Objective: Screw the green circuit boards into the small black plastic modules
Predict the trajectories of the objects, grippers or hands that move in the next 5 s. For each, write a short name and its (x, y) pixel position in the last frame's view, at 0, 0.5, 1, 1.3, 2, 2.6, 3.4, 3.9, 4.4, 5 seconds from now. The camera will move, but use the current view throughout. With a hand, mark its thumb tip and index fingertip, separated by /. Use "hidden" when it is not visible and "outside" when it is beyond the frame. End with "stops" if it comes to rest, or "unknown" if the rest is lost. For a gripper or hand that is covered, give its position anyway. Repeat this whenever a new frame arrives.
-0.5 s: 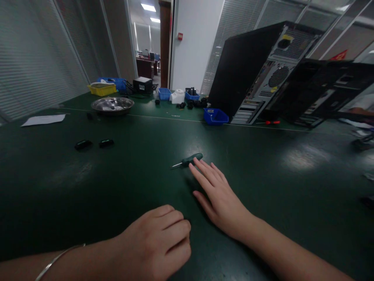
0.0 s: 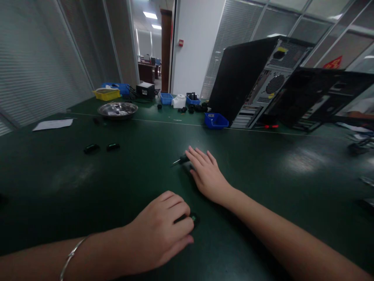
green-handled screwdriver: (184, 159) (200, 164) (204, 192) (204, 189) (205, 201) (205, 204) (205, 204) (205, 196) (197, 206) (195, 211)
small black module with green circuit board: (191, 219) (178, 202) (177, 198) (177, 198) (177, 200) (177, 203) (178, 202) (177, 199) (180, 215) (179, 221)
left hand: (190, 237)/(191, 234) (174, 207)/(180, 201) (173, 202)/(179, 197) (175, 201)/(177, 199) (175, 202)/(181, 199) (178, 207)/(183, 206) (179, 204)/(186, 202) (179, 203)/(188, 197) (182, 219)/(194, 214) (181, 219)/(192, 220)
right hand: (194, 171)/(185, 154) (199, 169)/(194, 163) (206, 199)/(199, 191) (204, 199)/(193, 187) (200, 207)/(186, 203) (197, 212)/(184, 203) (197, 211)/(182, 203) (200, 205)/(188, 194) (190, 216)/(185, 215) (187, 222)/(182, 219)

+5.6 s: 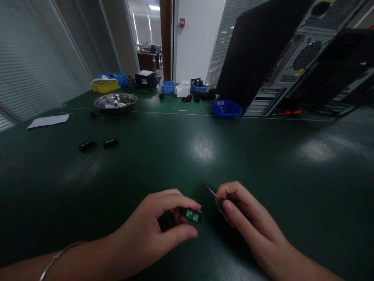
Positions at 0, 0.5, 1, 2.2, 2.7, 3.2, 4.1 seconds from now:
green-handled screwdriver: (221, 205) (218, 208) (218, 213) (221, 211) (221, 220) (228, 227) hidden
small black module with green circuit board: (192, 215) (189, 212) (190, 215) (196, 223) (194, 235) (192, 232) (195, 229)
left hand: (192, 230)/(203, 213) (188, 217)/(201, 205) (188, 224)/(200, 209) (196, 232)/(203, 219) (197, 246)/(201, 228) (196, 243)/(198, 231) (197, 239)/(200, 229)
right hand: (222, 203)/(215, 206) (218, 205)/(212, 211) (216, 206)/(211, 209) (220, 218)/(210, 201) (212, 225)/(207, 213) (220, 240)/(213, 225) unknown

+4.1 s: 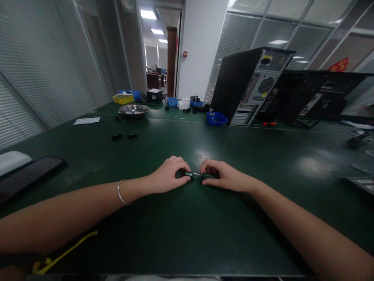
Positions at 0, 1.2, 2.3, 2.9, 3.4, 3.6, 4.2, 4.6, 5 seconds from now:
small black module with green circuit board: (189, 175) (189, 175) (184, 175) (184, 175) (183, 174) stops
left hand: (189, 179)/(191, 176) (190, 180)/(192, 176) (185, 180)/(184, 178) (186, 180)/(190, 177) (187, 180)/(188, 177) (187, 179)/(188, 176) stops

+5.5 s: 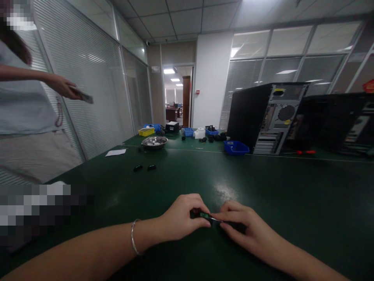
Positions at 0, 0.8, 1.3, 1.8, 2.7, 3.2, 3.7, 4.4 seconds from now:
green-handled screwdriver: (230, 224) (231, 219) (234, 217) (226, 221) stops
left hand: (212, 228)/(212, 219) (203, 223)/(210, 217) (210, 226)/(209, 211) (210, 224)/(210, 220) (211, 224)/(212, 219) (210, 220)/(213, 217) (210, 219)/(212, 216) (211, 216)/(212, 212)
right hand: (221, 225)/(207, 221) (224, 222)/(210, 216) (225, 218)/(213, 211) (222, 223)/(209, 219) (222, 223)/(209, 218) (222, 223)/(209, 218) (221, 221)/(210, 218) (220, 219)/(209, 214)

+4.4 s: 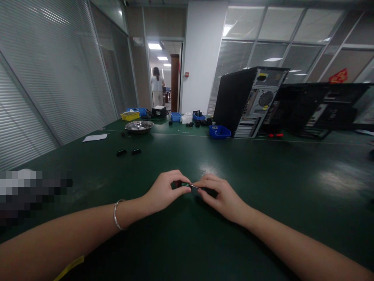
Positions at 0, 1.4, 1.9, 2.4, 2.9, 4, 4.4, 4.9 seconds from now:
green-handled screwdriver: (205, 190) (205, 188) (205, 186) (204, 188) (204, 188) (209, 184) stops
left hand: (191, 189)/(193, 186) (192, 188)/(192, 184) (188, 181)/(193, 178) (187, 182)/(192, 177) (185, 182)/(191, 178) (180, 185)/(188, 185) (186, 183)/(185, 177) (181, 188)/(192, 180)
right hand: (199, 191)/(189, 188) (199, 189)/(190, 186) (200, 187)/(192, 184) (199, 188)/(191, 183) (199, 189)/(190, 184) (203, 188)/(195, 182) (204, 183)/(196, 178) (204, 185)/(197, 181)

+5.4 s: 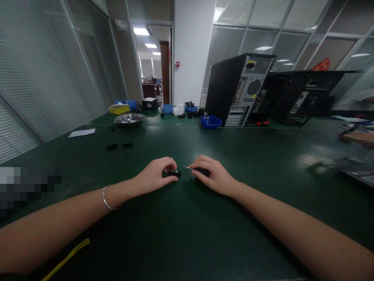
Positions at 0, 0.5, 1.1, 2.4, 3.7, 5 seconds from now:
green-handled screwdriver: (198, 169) (195, 174) (195, 173) (194, 178) (195, 172) (199, 173)
small black module with green circuit board: (174, 173) (176, 174) (179, 172) (180, 174) (145, 151) (146, 153)
left hand: (178, 179)/(178, 172) (179, 177)/(181, 174) (180, 174)/(182, 173) (179, 178)/(179, 179) (145, 155)/(145, 150) (151, 158)/(152, 152)
right hand: (193, 172)/(187, 169) (188, 176)/(186, 173) (187, 174)/(185, 173) (192, 178)/(179, 176) (193, 175)/(184, 171) unknown

